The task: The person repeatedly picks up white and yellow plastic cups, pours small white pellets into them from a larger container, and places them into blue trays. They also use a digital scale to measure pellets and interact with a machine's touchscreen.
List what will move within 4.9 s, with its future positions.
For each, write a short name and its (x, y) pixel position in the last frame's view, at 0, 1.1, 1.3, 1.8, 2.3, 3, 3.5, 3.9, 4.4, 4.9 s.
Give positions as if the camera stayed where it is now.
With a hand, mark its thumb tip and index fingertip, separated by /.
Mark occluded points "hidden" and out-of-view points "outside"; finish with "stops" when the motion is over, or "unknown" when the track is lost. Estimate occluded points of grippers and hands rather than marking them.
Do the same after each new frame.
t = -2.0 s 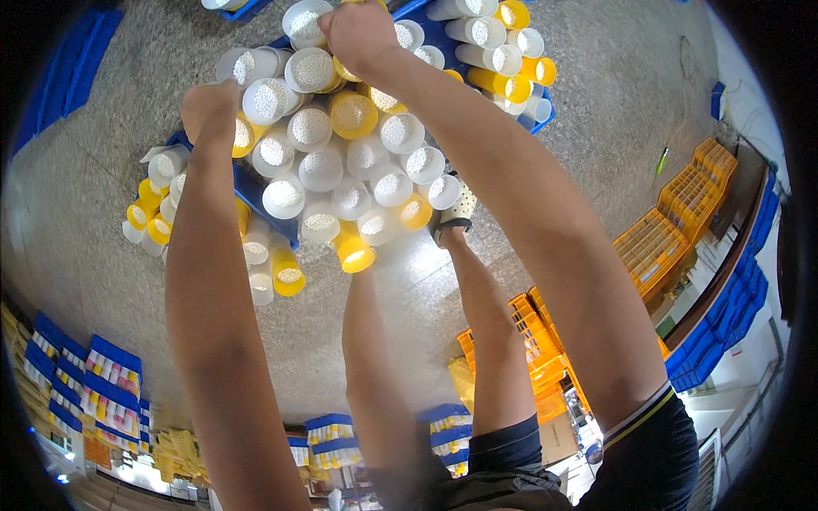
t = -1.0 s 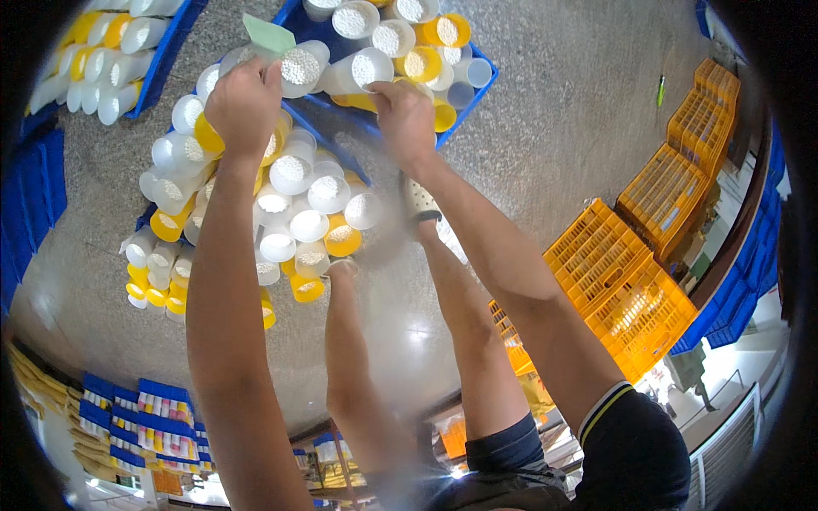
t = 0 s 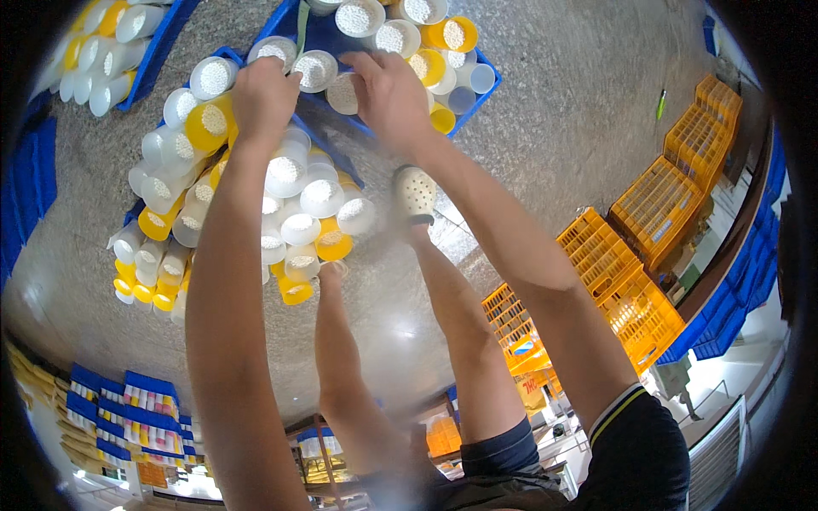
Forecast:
light green paper card: (303, 24) (214, 180) (180, 179) (206, 191) (205, 198) stops
pair of yellow and white cups: hidden (218, 342) (218, 342) (218, 342) (234, 324) (227, 331) (373, 335) (406, 134) (408, 120) hidden
pair of yellow and white cups: (243, 311) (243, 311) (243, 311) (243, 311) (244, 309) (242, 303) (437, 251) (474, 76) (462, 70) hidden
left hand: (295, 74)/(283, 68) (266, 281)/(254, 269) (264, 303)/(252, 294) (267, 328)/(258, 322) (237, 330)/(233, 330) (228, 340)/(231, 341) (369, 349)/(367, 346) (407, 146)/(406, 155) (441, 182)/(437, 180) (409, 321)/(402, 314)
right hand: (353, 83)/(346, 65) (248, 195)/(221, 176) (233, 196)/(200, 184) (246, 214)/(216, 201) (276, 326)/(256, 316) (258, 323)/(255, 319) (470, 283)/(450, 274) (502, 89)/(485, 84) (515, 137)/(498, 119) (604, 283)/(585, 274)

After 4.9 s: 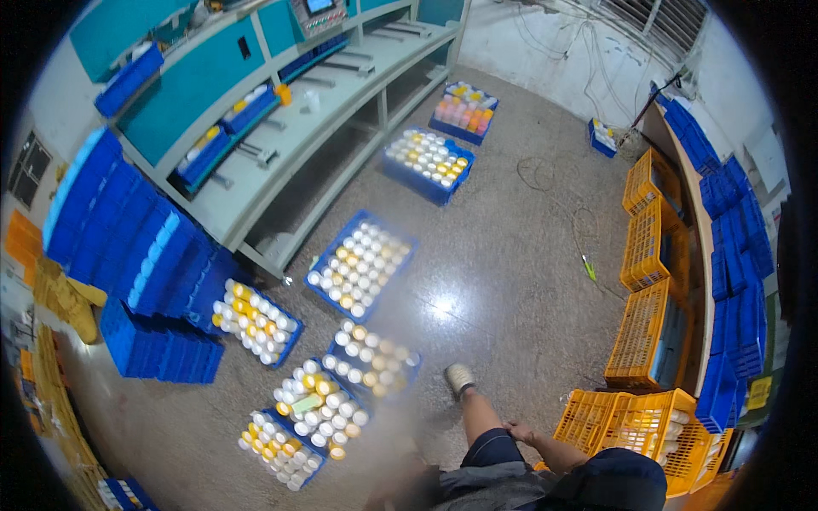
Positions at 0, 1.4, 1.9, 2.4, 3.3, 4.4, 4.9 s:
green air blow gun with hose: (589, 268) (589, 268) (589, 268) (589, 268) (589, 268) hidden (578, 190)
left hand: (400, 479)/(401, 480) (577, 200)/(573, 196) (621, 284)/(615, 277) (597, 278)/(589, 275) (598, 278)/(588, 276) (606, 256)/(586, 257) (604, 200)/(595, 198)
right hand: (502, 422)/(503, 427) (585, 368)/(583, 379) (693, 358)/(695, 359) (756, 320)/(756, 330) (750, 300)/(753, 300) (565, 246)/(564, 247) (623, 183)/(618, 184)

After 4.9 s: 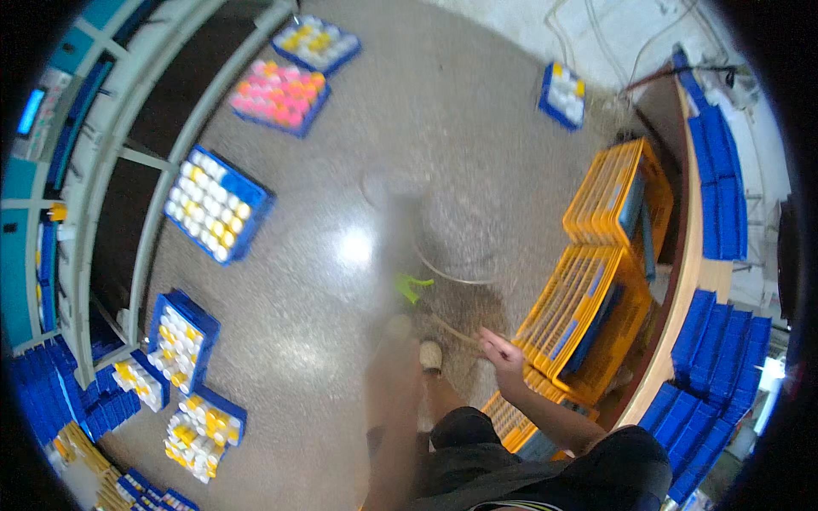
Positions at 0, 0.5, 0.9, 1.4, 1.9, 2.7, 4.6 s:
green air blow gun with hose: (409, 286) (285, 151) (247, 25) outside outside hidden hidden
left hand: (422, 360)/(408, 345) (283, 169)/(293, 161) (245, 48)/(245, 38) (85, 58)/(77, 50) unknown
right hand: (482, 343)/(478, 331) (386, 242)/(394, 226) (226, 31)/(245, 29) outside outside/(146, 1) unknown

